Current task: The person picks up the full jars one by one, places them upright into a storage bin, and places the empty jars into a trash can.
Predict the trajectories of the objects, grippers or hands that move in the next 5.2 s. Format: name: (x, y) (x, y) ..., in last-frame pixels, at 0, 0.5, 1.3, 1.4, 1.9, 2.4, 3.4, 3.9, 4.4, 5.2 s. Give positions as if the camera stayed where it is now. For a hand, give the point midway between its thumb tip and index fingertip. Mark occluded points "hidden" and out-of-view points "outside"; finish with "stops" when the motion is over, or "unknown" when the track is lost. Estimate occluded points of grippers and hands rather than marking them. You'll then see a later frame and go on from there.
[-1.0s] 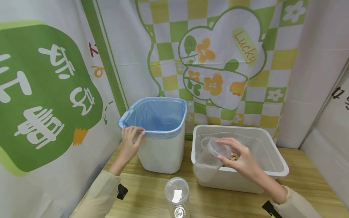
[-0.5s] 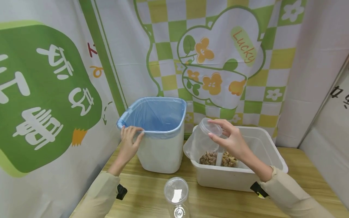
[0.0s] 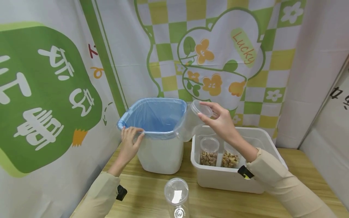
empty translucent plastic jar with lid: (192, 121) (180, 111) (171, 116) (170, 116) hidden hidden hidden hidden hidden hidden
right hand: (194, 109) (181, 99) (166, 104) (166, 106) (168, 111) (170, 126) (173, 161) (173, 177) (173, 189) (172, 197)

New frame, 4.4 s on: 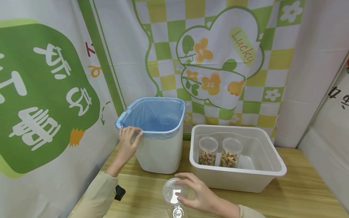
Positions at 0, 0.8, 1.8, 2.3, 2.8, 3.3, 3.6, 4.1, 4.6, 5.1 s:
tall empty clear plastic jar with lid: (176, 200) (176, 201) (174, 188) (182, 171) (187, 157) (192, 141) (193, 128) (189, 110) (181, 101) (174, 106)
right hand: (171, 189) (170, 197) (169, 180) (177, 161) (187, 143) (198, 122) (202, 108) (200, 87) (188, 79) (176, 87)

